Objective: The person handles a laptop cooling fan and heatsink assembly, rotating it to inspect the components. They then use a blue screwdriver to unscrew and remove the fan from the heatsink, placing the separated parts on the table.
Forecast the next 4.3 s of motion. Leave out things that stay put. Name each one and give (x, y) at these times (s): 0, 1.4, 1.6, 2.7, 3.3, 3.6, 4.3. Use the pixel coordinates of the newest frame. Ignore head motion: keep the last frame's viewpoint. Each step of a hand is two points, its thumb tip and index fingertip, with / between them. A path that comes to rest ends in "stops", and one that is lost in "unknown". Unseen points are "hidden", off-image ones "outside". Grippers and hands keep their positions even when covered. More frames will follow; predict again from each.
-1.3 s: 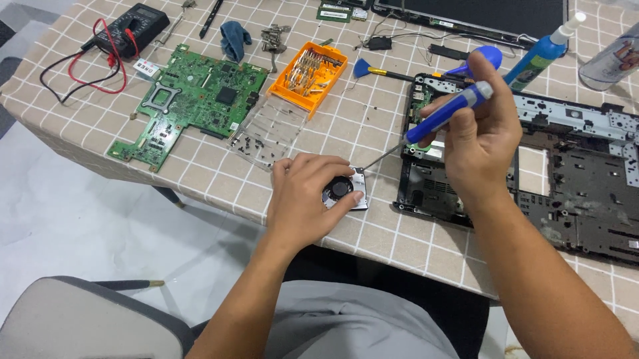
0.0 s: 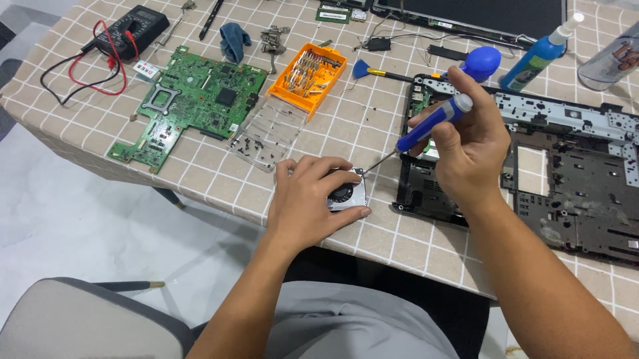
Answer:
blue and grey screwdriver: (419, 133) (420, 133) (418, 133) (431, 120) (478, 120) (457, 141) (453, 122)
silver laptop cooling fan: (342, 191) (343, 191) (342, 191) (349, 177) (359, 160) (371, 146) (376, 137)
left hand: (368, 212)/(358, 182) (369, 212)/(361, 183) (369, 211)/(361, 181) (371, 198)/(359, 161) (361, 180)/(367, 140) (361, 168)/(367, 128) (373, 148)/(374, 129)
right hand: (440, 128)/(452, 75) (439, 130)/(450, 79) (437, 131)/(450, 78) (457, 114)/(471, 67) (520, 109)/(539, 77) (458, 113)/(491, 130) (455, 99)/(485, 117)

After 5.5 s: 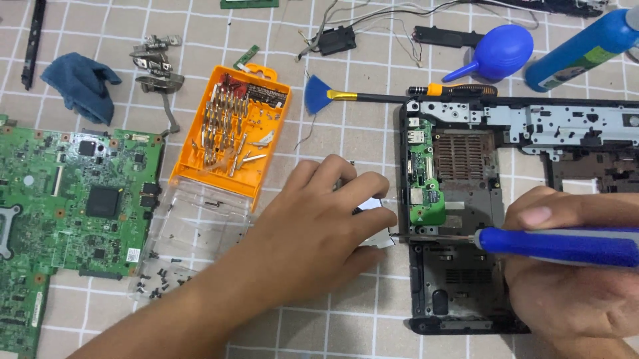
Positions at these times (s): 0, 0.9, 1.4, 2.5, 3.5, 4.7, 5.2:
blue and grey screwdriver: (529, 244) (538, 244) (527, 267) (530, 235) (531, 241) (535, 235) (514, 255)
silver laptop cooling fan: (373, 227) (358, 249) stops
left hand: (381, 255)/(383, 224) (367, 299)/(376, 226) (347, 281)/(372, 223) (361, 276)/(377, 218) stops
right hand: (605, 278)/(531, 210) (616, 288)/(593, 203) (524, 278)/(528, 267) (605, 276)/(569, 195) (587, 281)/outside (574, 268)/outside (513, 292)/outside

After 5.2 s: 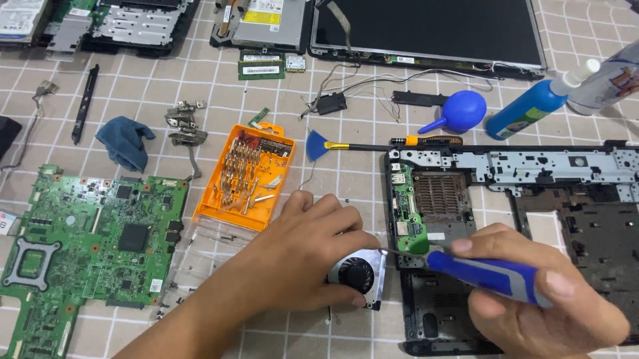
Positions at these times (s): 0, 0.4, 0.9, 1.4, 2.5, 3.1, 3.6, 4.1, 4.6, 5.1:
blue and grey screwdriver: (469, 271) (463, 266) (459, 260) (461, 271) (454, 266) (457, 260) (458, 268) (462, 255) (468, 267) (462, 257)
right hand: (475, 303)/(547, 258) (448, 279)/(532, 259) (493, 264)/(472, 245) (442, 284)/(536, 277) (474, 293)/(517, 256) (473, 279)/(541, 253) (474, 277)/(532, 257) (509, 282)/(537, 242) (488, 278)/(543, 253) (512, 267)/(538, 245)

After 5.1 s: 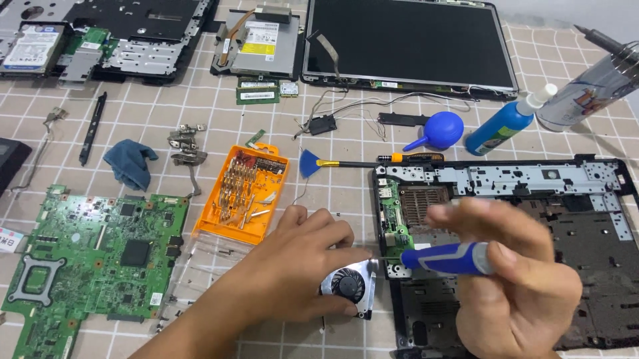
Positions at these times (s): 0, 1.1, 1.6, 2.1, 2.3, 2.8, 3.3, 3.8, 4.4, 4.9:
blue and grey screwdriver: (436, 258) (434, 264) (436, 267) (433, 256) (433, 260) (436, 259) (433, 259) (464, 254) (423, 225) (445, 234)
left hand: (349, 312)/(369, 257) (346, 311)/(373, 220) (348, 315)/(375, 227) (347, 315)/(377, 229) (346, 315)/(375, 228) (346, 313)/(375, 230) (347, 314)/(377, 229) (338, 247)/(359, 194) (327, 224)/(327, 218) (330, 221)/(330, 221)
right hand: (480, 265)/(498, 245) (460, 276)/(496, 245) (437, 282)/(501, 260) (465, 282)/(503, 244) (455, 271)/(496, 244) (459, 275)/(504, 246) (454, 274)/(494, 244) (491, 262)/(556, 248) (449, 236)/(507, 226) (477, 243)/(542, 235)

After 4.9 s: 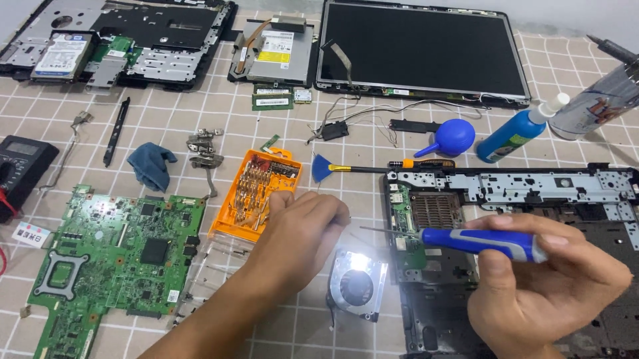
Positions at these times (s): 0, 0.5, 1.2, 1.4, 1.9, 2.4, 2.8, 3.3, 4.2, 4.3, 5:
blue and grey screwdriver: (456, 239) (467, 245) (453, 240) (440, 245) (439, 240) (437, 242) (439, 240) (438, 240) (465, 250) (462, 250) (453, 262)
left hand: (343, 225)/(342, 225) (347, 226)/(347, 221) (327, 209)/(326, 206) (325, 206)/(324, 204) (320, 199)/(323, 198) (329, 204)/(324, 203) (335, 210)/(333, 204) (340, 218)/(337, 201) (357, 275)/(362, 216) (359, 279)/(364, 223) (362, 286)/(364, 260)
right hand: (488, 248)/(553, 242) (512, 257)/(584, 252) (502, 260)/(573, 257) (481, 269)/(554, 262) (476, 264)/(559, 263) (476, 263)/(551, 262) (477, 259)/(554, 261) (479, 260)/(555, 260) (506, 249)/(566, 239) (501, 251)/(561, 238) (482, 267)/(539, 245)

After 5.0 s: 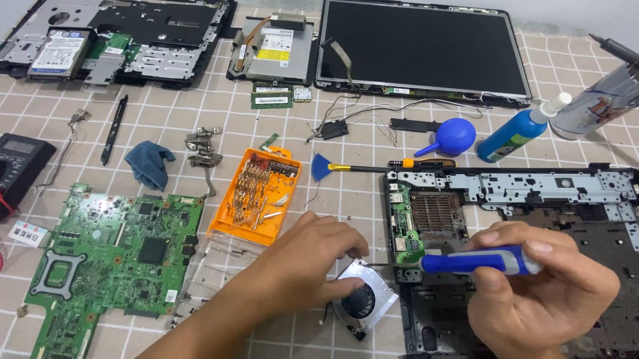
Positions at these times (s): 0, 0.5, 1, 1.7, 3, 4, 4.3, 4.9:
left hand: (362, 287)/(364, 260) (359, 284)/(363, 271) stops
right hand: (484, 268)/(542, 246) (485, 268)/(542, 246) (485, 266)/(543, 246) (488, 265)/(546, 244) (488, 265)/(545, 246) (472, 290)/(524, 261) (485, 280)/(543, 254) (472, 283)/(535, 258)

